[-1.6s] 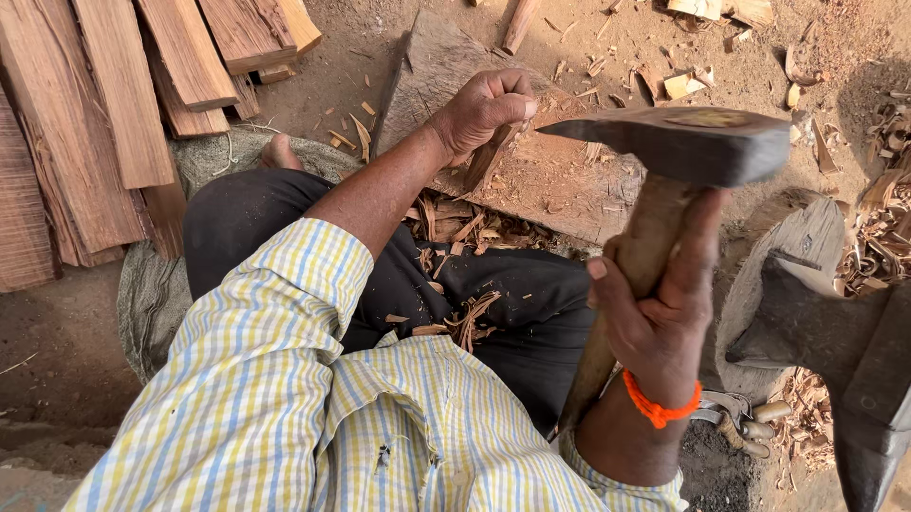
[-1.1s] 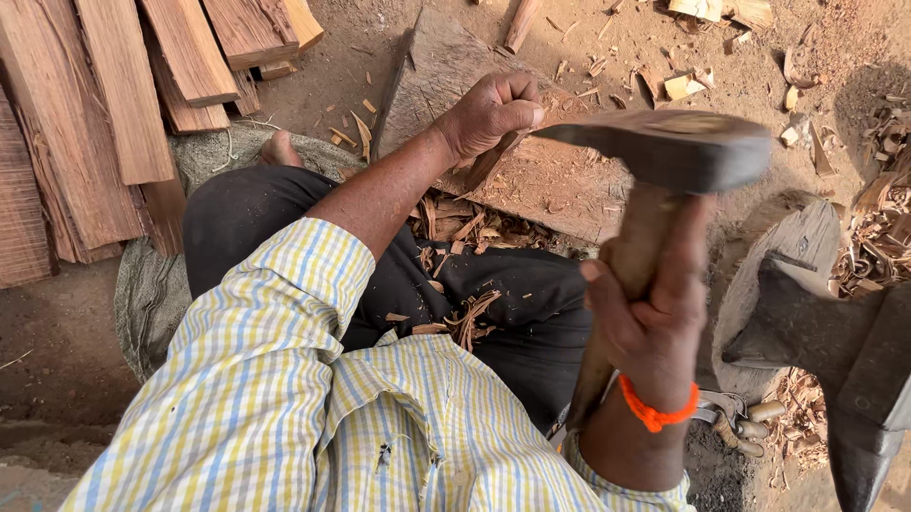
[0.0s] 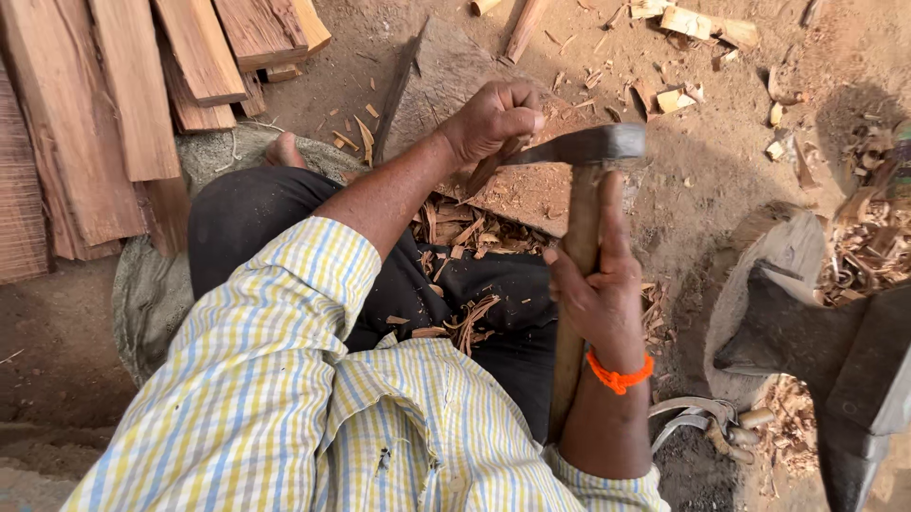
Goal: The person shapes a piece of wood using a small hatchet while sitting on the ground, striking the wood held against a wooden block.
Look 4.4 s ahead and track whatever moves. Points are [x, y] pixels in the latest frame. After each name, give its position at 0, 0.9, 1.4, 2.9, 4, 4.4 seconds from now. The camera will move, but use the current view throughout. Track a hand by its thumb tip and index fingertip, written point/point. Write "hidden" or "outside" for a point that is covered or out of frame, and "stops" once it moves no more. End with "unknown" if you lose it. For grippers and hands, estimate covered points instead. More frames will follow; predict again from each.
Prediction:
small hatchet with wooden handle: [582, 235] [547, 215] [552, 211] hidden hidden hidden
right hand: [555, 254]/[617, 174] [535, 257]/[588, 176] [540, 253]/[589, 172] [557, 261]/[612, 184] [565, 262]/[634, 193] [562, 266]/[626, 194]

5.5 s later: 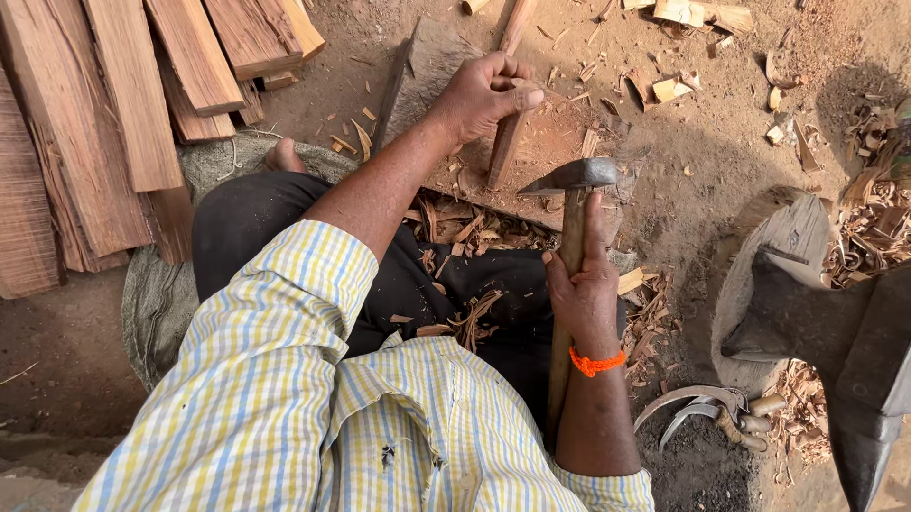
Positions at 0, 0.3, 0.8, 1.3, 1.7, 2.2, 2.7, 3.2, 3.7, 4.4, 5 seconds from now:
small hatchet with wooden handle: [572, 245] [611, 257] [603, 244] [603, 244] [603, 244] [594, 229] [569, 242] [548, 247] [562, 250] [598, 256] [582, 266]
short reddish-brown wood piece: [507, 138] [516, 110] [497, 22] [505, 60] [505, 87] [502, 89] [499, 101] [499, 114] [497, 112] [526, 85] [504, 117]
left hand: [538, 96]/[527, 75] [535, 61]/[518, 47] outside [515, 8]/outside [542, 56]/[515, 24] [524, 32]/[519, 44] [541, 74]/[505, 58] [537, 76]/[526, 69] [520, 46]/[525, 78] [519, 124]/[522, 69] [543, 98]/[504, 95]
right hand: [552, 251]/[598, 193] [598, 251]/[640, 202] [548, 152]/[556, 122] [573, 340]/[547, 212] [614, 254]/[671, 197] [566, 250]/[620, 186] [527, 269]/[570, 205] [511, 273]/[546, 202] [509, 272]/[546, 201] [508, 276]/[540, 204] [513, 280]/[551, 212]

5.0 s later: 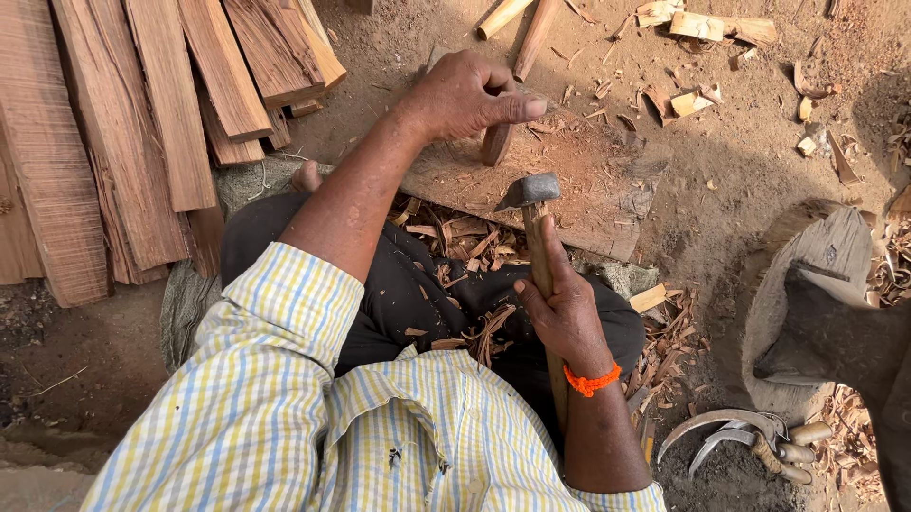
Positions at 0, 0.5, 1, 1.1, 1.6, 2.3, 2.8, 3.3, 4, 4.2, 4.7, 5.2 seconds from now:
small hatchet with wooden handle: [541, 259] [533, 261] [529, 258] [527, 256] [615, 323] [601, 318] [614, 352] [540, 295] [589, 295] [600, 303] [582, 295] [578, 295]
short reddish-brown wood piece: [498, 132] [494, 140] [493, 144] [492, 138] [526, 156] [530, 153] [511, 157] [462, 118] [516, 153] [516, 156] [508, 157] [482, 127]
left hand: [533, 112]/[498, 111] [505, 52]/[519, 104] [511, 63]/[516, 101] [511, 67]/[513, 100] [553, 184]/[542, 173] [555, 180]/[546, 171] [539, 180]/[532, 173] [502, 136]/[499, 131] [539, 179]/[535, 167] [539, 180]/[534, 170] [535, 178]/[530, 166] [494, 62]/[497, 92]
right hand: [516, 287]/[548, 219] [515, 283]/[547, 217] [514, 285]/[547, 219] [513, 286]/[545, 219] [545, 273]/[601, 204] [805, 454]/[797, 388] outside outside [509, 313]/[545, 254] stops

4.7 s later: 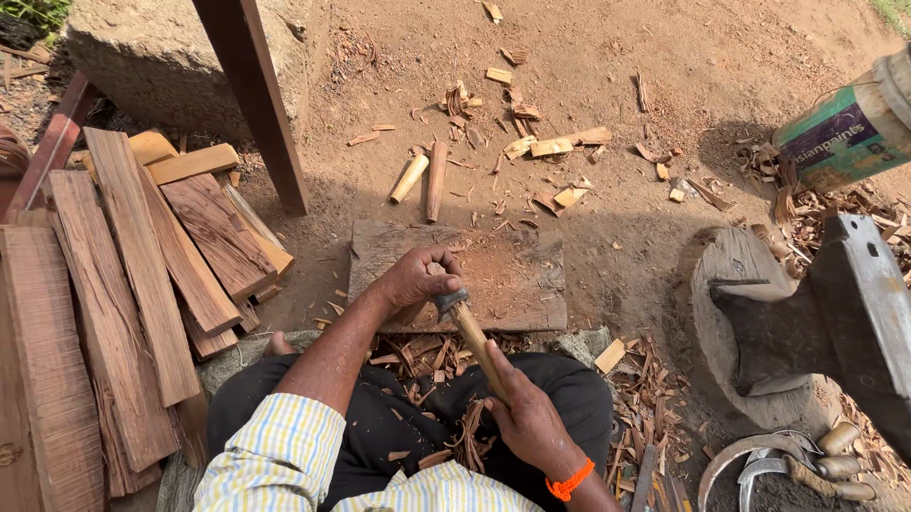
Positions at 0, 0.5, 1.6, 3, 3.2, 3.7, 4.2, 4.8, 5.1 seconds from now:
short reddish-brown wood piece: [433, 276] [405, 262] [411, 262] [416, 266] [416, 266] [418, 265] [397, 247] [327, 276] [328, 277]
left hand: [457, 283]/[456, 276] [392, 217]/[409, 233] [409, 224]/[418, 236] [420, 228]/[426, 238] [422, 228]/[428, 238] [426, 229]/[430, 239] [390, 200]/[408, 212] [270, 243]/[318, 227] [273, 247]/[317, 231]

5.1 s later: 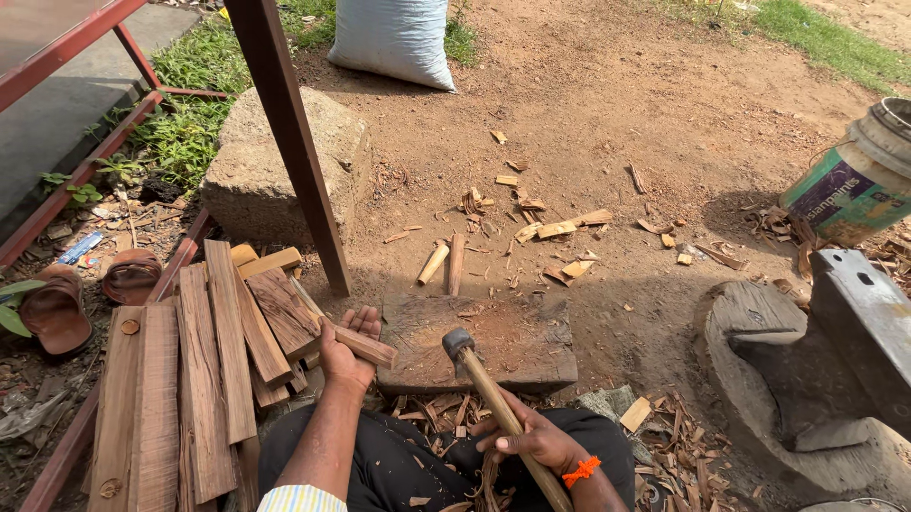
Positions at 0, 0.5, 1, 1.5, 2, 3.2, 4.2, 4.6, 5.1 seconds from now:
short reddish-brown wood piece: [360, 344] [366, 345] [382, 358] [406, 378] [417, 378] [417, 378] [279, 357] [296, 348] [295, 346]
left hand: [318, 319]/[353, 308] [326, 317]/[359, 310] [355, 314]/[382, 313] [408, 334]/[428, 332] [425, 339]/[442, 337] [427, 338]/[442, 336] [219, 337]/[257, 315] [242, 323]/[277, 308] [240, 328]/[269, 310]

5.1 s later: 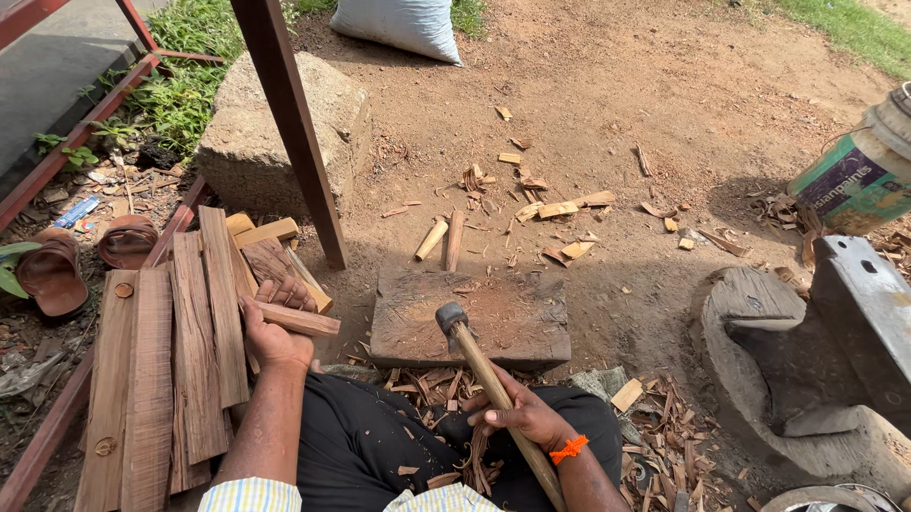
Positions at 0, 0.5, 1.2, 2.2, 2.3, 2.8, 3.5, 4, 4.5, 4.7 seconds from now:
small hatchet with wooden handle: [488, 380] [488, 377] [483, 378] [483, 369] [484, 369] [505, 391] [477, 379] [480, 379] [482, 374] [473, 367]
short reddish-brown wood piece: [296, 319] [328, 322] [360, 290] [412, 344] [412, 344] [405, 338] [408, 352] [396, 350] [388, 345] [386, 350]
left hand: [240, 298]/[270, 282] [289, 289]/[318, 275] [325, 256]/[347, 239] [433, 315]/[441, 307] [432, 315]/[440, 306] [423, 313]/[433, 301] [426, 323]/[435, 308] [396, 308]/[411, 306] [366, 300]/[384, 301] [365, 303]/[389, 302]
right hand: [486, 414]/[481, 361] [486, 409]/[481, 357] [483, 407]/[477, 358] [481, 408]/[483, 359] [482, 413]/[492, 361] outside/[806, 347] [496, 457]/[504, 387] [506, 441]/[493, 383] [501, 436]/[491, 376] [498, 433]/[485, 371]

